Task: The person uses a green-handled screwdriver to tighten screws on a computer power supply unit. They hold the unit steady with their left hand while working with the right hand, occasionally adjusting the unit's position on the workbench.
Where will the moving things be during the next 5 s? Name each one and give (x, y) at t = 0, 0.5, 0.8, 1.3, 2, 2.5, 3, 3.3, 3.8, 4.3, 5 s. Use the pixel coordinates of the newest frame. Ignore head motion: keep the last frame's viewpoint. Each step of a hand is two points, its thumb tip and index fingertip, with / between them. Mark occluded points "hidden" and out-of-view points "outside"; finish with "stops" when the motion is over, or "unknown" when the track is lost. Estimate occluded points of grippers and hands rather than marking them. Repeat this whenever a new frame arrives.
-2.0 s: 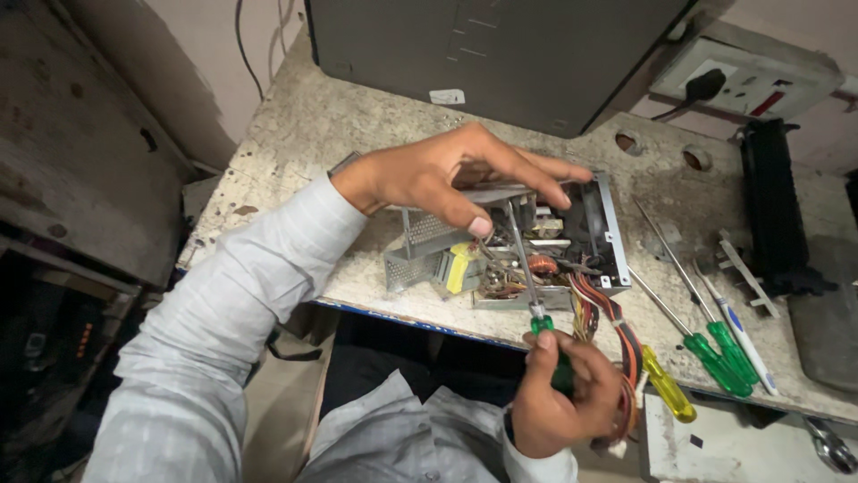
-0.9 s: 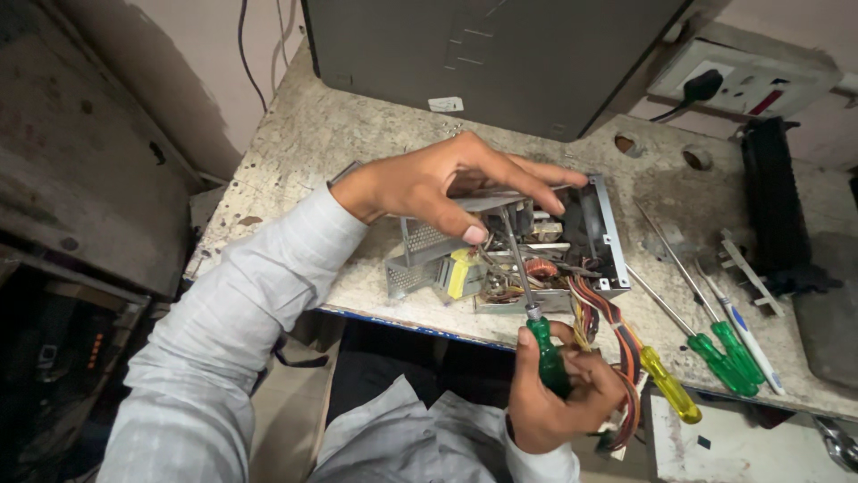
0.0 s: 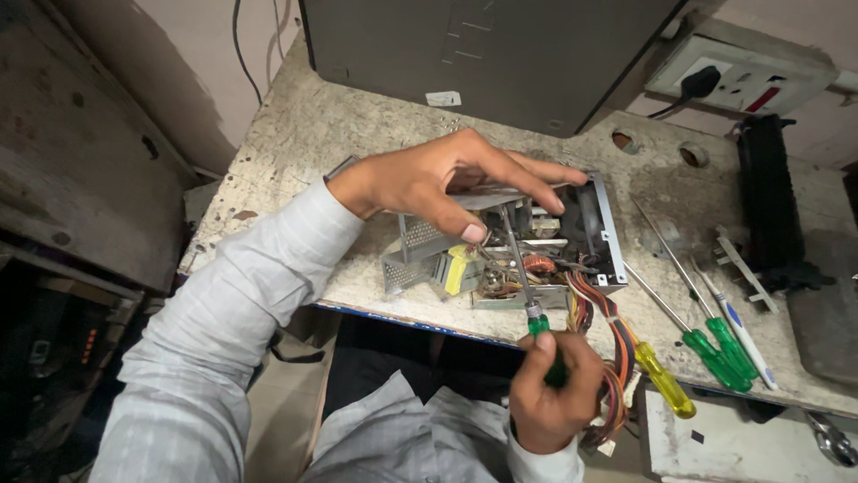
right hand: (541, 338)/(564, 335) (526, 331)/(570, 334) (541, 334)/(572, 333) (548, 339)/(573, 327) (529, 333)/(574, 344) (540, 340)/(569, 346) (534, 339)/(579, 350) (536, 338)/(583, 355) (537, 335)/(585, 355) (539, 335)/(585, 352) (524, 334)/(574, 346)

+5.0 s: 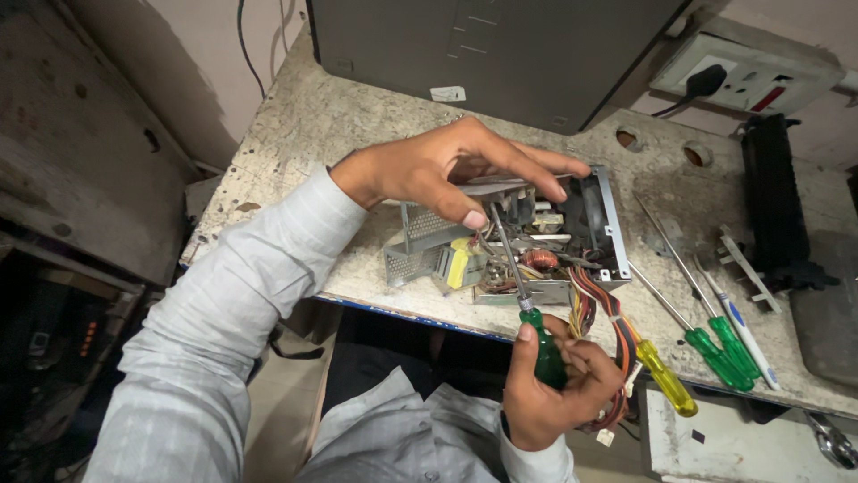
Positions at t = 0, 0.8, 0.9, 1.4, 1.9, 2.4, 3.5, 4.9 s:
green-handled screwdriver: (527, 309) (525, 312) (523, 313) (510, 318) (473, 382) (619, 411) (706, 283) (612, 301)
open computer power supply unit: (517, 239) (517, 238) (518, 239) (516, 237) (516, 238) (526, 235) (540, 236) (521, 228)
left hand: (468, 236)/(546, 201) (467, 232)/(546, 200) (468, 230)/(545, 200) (473, 232)/(545, 197) (467, 222)/(542, 191) (465, 223)/(531, 200) (465, 234)/(545, 200) (467, 228)/(552, 169)
right hand: (525, 330)/(575, 343) (524, 332)/(574, 346) (522, 333)/(573, 347) (509, 340)/(561, 350) (478, 399)/(537, 402) (635, 428)/(714, 443) (714, 296)/(753, 303) (638, 337)/(643, 305)

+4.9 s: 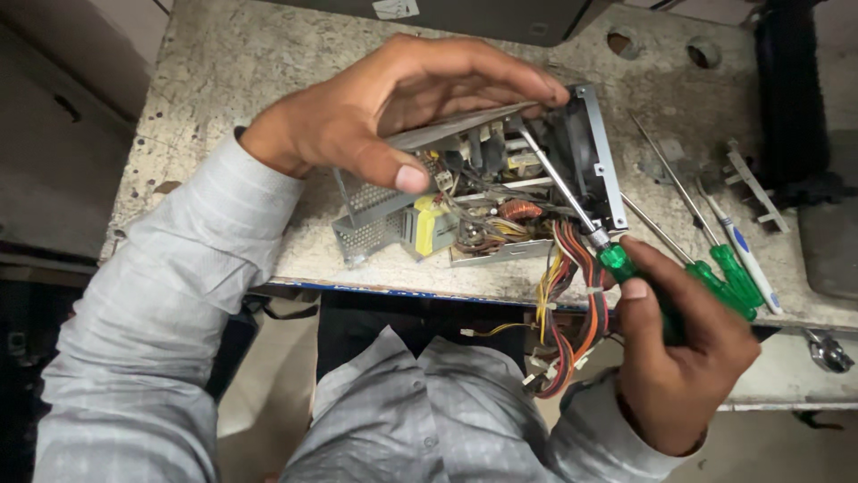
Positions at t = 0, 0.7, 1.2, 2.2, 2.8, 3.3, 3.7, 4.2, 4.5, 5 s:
green-handled screwdriver: (605, 247) (603, 243) (702, 234) (720, 266) (491, 317) (470, 298) (462, 286) (465, 282) (463, 282) (568, 290)
left hand: (418, 191)/(524, 96) (412, 186)/(519, 94) (410, 194)/(520, 100) (392, 190)/(480, 57) (404, 170)/(477, 123) (392, 199)/(456, 165) (385, 201)/(450, 164) (386, 199)/(454, 154) (377, 202)/(446, 149) (406, 179)/(490, 93)
right hand: (635, 285)/(640, 249) (633, 279)/(642, 247) (685, 271)/(716, 231) (700, 312)/(732, 254) (496, 370)/(509, 324) (478, 332)/(480, 293) (470, 318)/(476, 283) (472, 313)/(473, 273) (472, 314)/(474, 273) (458, 395)/(454, 358)

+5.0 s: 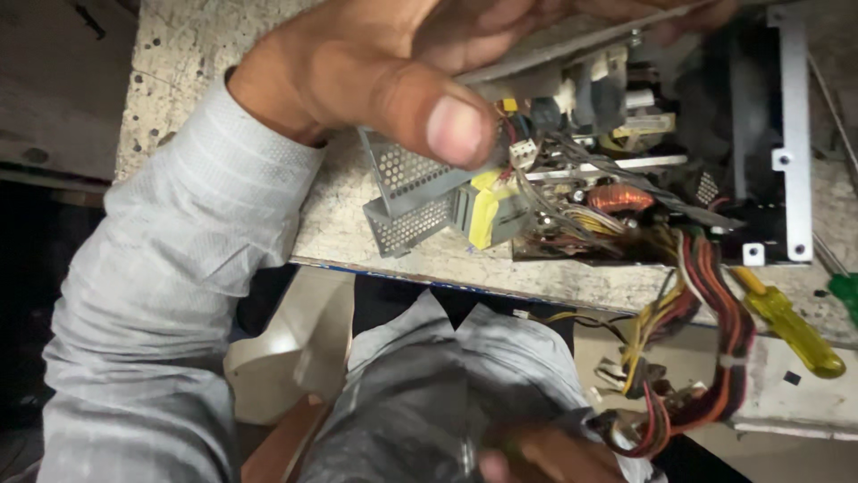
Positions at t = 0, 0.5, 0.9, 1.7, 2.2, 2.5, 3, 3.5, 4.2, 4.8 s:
green-handled screwdriver: (671, 315) (855, 354) (752, 265) (750, 250) (750, 247) (748, 246) (724, 250) (731, 249) (731, 241) (733, 237)
open computer power supply unit: (593, 153) (608, 157) (610, 154) (602, 158) (603, 158) (609, 163) (622, 178) (637, 180) (610, 181) (611, 180)
left hand: (465, 165)/(624, 18) (439, 169)/outside (433, 176)/(599, 10) (445, 166)/outside (442, 157)/outside (457, 178)/outside (478, 193)/outside (464, 186)/(678, 3) (481, 175)/(668, 9) (472, 171)/(665, 21)
right hand: (504, 419)/(503, 378) (803, 378)/(846, 344) (778, 323)/(791, 278) (776, 285)/(804, 236) (777, 271)/(800, 237) (781, 282)/(800, 235) (750, 290)/(745, 226) (763, 278)/(753, 213) (754, 276)/(771, 207) (744, 274)/(737, 199)

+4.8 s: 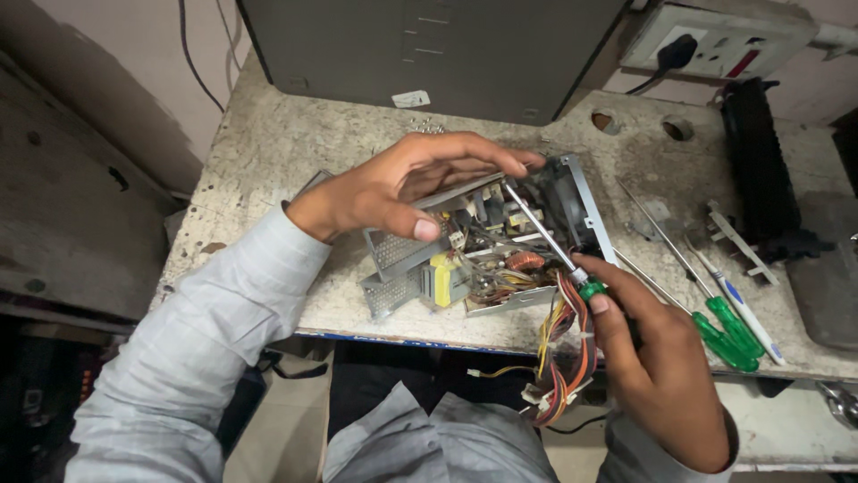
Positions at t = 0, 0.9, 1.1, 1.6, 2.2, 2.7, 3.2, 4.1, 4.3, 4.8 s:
green-handled screwdriver: (585, 282) (587, 281) (589, 281) (588, 280) (657, 288) (596, 307) (504, 368) (719, 292) (640, 276) (587, 286)
right hand: (595, 301)/(582, 261) (607, 329)/(621, 281) (610, 319)/(614, 278) (612, 310)/(611, 271) (668, 315)/(691, 281) (632, 334)/(644, 311) (526, 402)/(543, 403) (741, 318)/(754, 310) (661, 305)/(669, 291) (508, 368)/(512, 348)

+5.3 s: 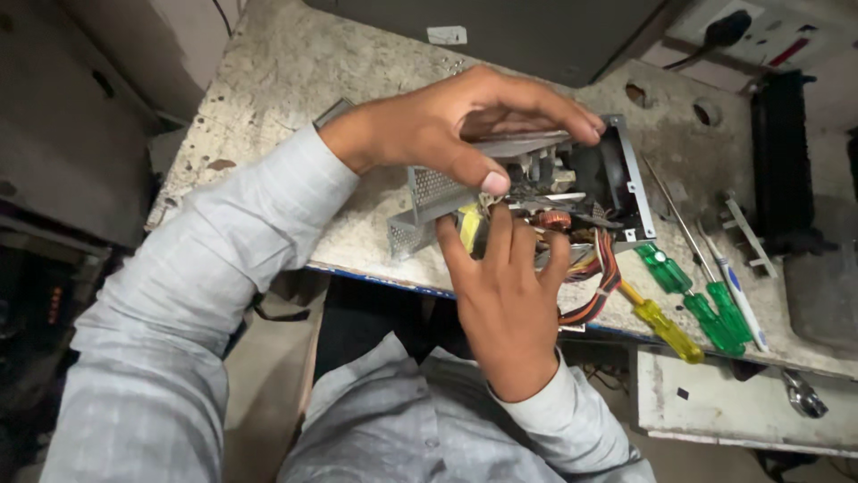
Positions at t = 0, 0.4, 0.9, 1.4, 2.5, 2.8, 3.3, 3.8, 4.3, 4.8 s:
left hand: (494, 190)/(568, 139) (490, 206)/(570, 150) (483, 203)/(569, 149) (490, 202)/(570, 145) (489, 212)/(571, 153) (493, 213)/(573, 156) (491, 213)/(576, 158) (491, 208)/(579, 151) (483, 169)/(556, 120) (504, 119)/(528, 89)
right hand: (470, 256)/(453, 215) (455, 292)/(445, 246) (488, 278)/(471, 240) (520, 332)/(512, 317) (574, 212)/(569, 191) (573, 206)/(562, 201) (583, 274)/(584, 236) (526, 296)/(521, 286) (554, 341)/(578, 377) (609, 262)/(624, 229)

